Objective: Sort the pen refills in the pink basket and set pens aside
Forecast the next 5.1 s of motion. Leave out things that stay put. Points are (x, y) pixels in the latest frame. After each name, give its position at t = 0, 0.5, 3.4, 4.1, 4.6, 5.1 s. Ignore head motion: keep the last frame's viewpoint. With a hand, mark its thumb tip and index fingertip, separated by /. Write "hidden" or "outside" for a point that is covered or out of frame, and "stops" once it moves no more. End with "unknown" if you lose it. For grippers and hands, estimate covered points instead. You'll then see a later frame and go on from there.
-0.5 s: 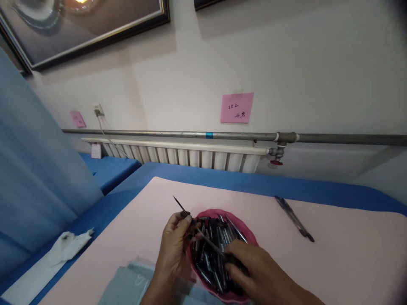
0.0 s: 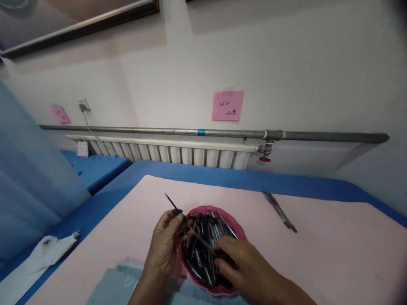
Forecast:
ink-stained white tissue: (55, 248) (55, 248) outside outside outside outside
left hand: (186, 213)/(181, 214) (185, 215)/(182, 218) outside/(121, 302) outside unknown
right hand: (222, 258)/(218, 263) (221, 254)/(216, 257) outside outside outside outside

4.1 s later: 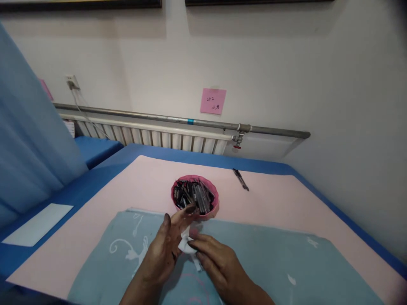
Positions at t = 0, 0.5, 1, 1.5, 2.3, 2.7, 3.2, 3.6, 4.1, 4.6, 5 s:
ink-stained white tissue: (189, 247) (196, 242) (202, 239) (189, 260) (207, 249) (216, 247) (186, 258) (188, 232) (185, 230) (185, 229) (199, 236)
left hand: (168, 212)/(194, 208) (202, 256)/(207, 219) (144, 233)/(176, 207) (144, 241)/(176, 210) (152, 225)/(179, 213) (157, 227)/(184, 218) (169, 233)/(195, 221) (180, 238)/(196, 223) (162, 226)/(182, 214) (172, 231)/(188, 215) (154, 224)/(178, 210)
right hand: (199, 255)/(186, 244) (195, 242)/(190, 249) (204, 224)/(202, 232) (193, 253)/(182, 253) (201, 230)/(198, 237) (218, 228)/(208, 224) (194, 258)/(185, 247) (195, 232)/(185, 223) (187, 236)/(185, 218) (193, 233)/(185, 219) (206, 238)/(202, 224)

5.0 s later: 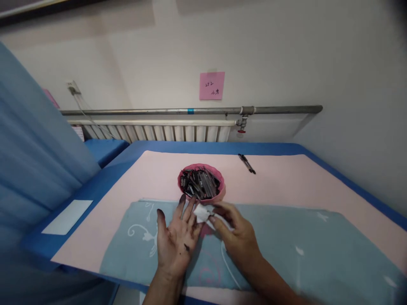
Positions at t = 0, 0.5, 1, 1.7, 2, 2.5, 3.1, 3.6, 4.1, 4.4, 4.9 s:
ink-stained white tissue: (203, 214) (187, 240) (216, 232) (208, 230) (210, 227) (205, 215) (207, 223) (208, 226) (203, 235) (197, 233) (217, 201)
left hand: (163, 209)/(185, 195) (167, 204)/(185, 193) (180, 201)/(197, 194) (209, 221)/(206, 214) (205, 222)/(203, 211) (201, 215)/(203, 210) (204, 221)/(210, 223) (206, 223)/(208, 227) (182, 218)/(184, 215) (184, 216)/(192, 211) (168, 199)/(189, 189)
right hand: (212, 217)/(207, 206) (197, 248)/(186, 252) (213, 218)/(210, 223) (217, 222)/(213, 223) (223, 214)/(220, 219) (210, 239)/(204, 234) (212, 226)/(208, 227) (213, 222)/(212, 229) (226, 213)/(224, 218) (221, 217)/(214, 216) (224, 213)/(216, 203)

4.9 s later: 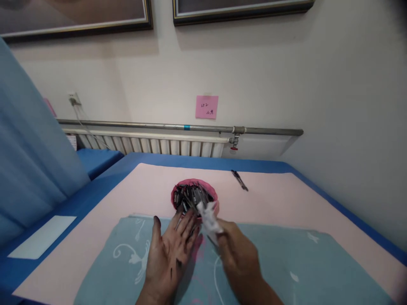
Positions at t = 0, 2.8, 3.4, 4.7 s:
ink-stained white tissue: (210, 220) hidden (181, 237) (173, 232)
left hand: (160, 217)/(183, 206) (157, 218)/(167, 201) (162, 220)/(178, 205) (155, 235)/(166, 219)

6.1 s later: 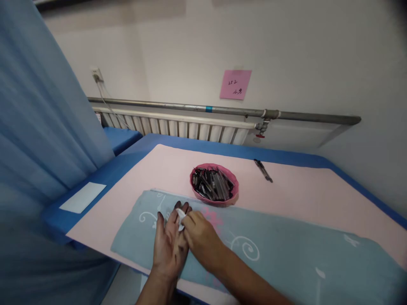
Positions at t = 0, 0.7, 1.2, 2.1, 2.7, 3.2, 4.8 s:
ink-stained white tissue: (181, 219) (194, 205) (176, 204) (191, 216) (202, 219) (199, 239) (120, 193)
left hand: (164, 211)/(179, 201) (168, 217)/(183, 209) (173, 212)/(185, 206) (167, 216)/(180, 203) (229, 301)/(223, 239) (229, 293)/(238, 255) (124, 190)/(109, 182)
right hand: (184, 226)/(178, 225) (196, 214)/(188, 214) (181, 208)/(176, 208) (196, 224)/(189, 224) (206, 229)/(203, 231) (207, 240)/(196, 243) (219, 234)/(213, 234)

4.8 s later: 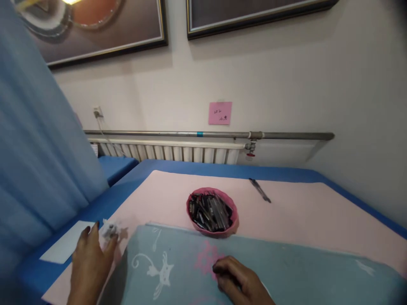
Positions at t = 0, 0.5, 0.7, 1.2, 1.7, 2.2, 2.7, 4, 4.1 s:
ink-stained white tissue: (111, 231) (118, 225) stops
thin black pen refill: hidden hidden hidden (197, 197) (184, 189) (187, 189) (187, 189) (184, 185) (183, 184)
clear pen barrel with black grip: hidden hidden hidden hidden hidden (210, 207) (209, 208) (188, 191) (187, 191)
left hand: (116, 228)/(100, 220) (196, 185)/(195, 189) (201, 200)/(197, 204) (197, 201)/(197, 206) (192, 191)/(189, 191) (192, 190)/(189, 191) (194, 189)/(190, 191) (188, 186)/(187, 185) (188, 185)/(186, 184)

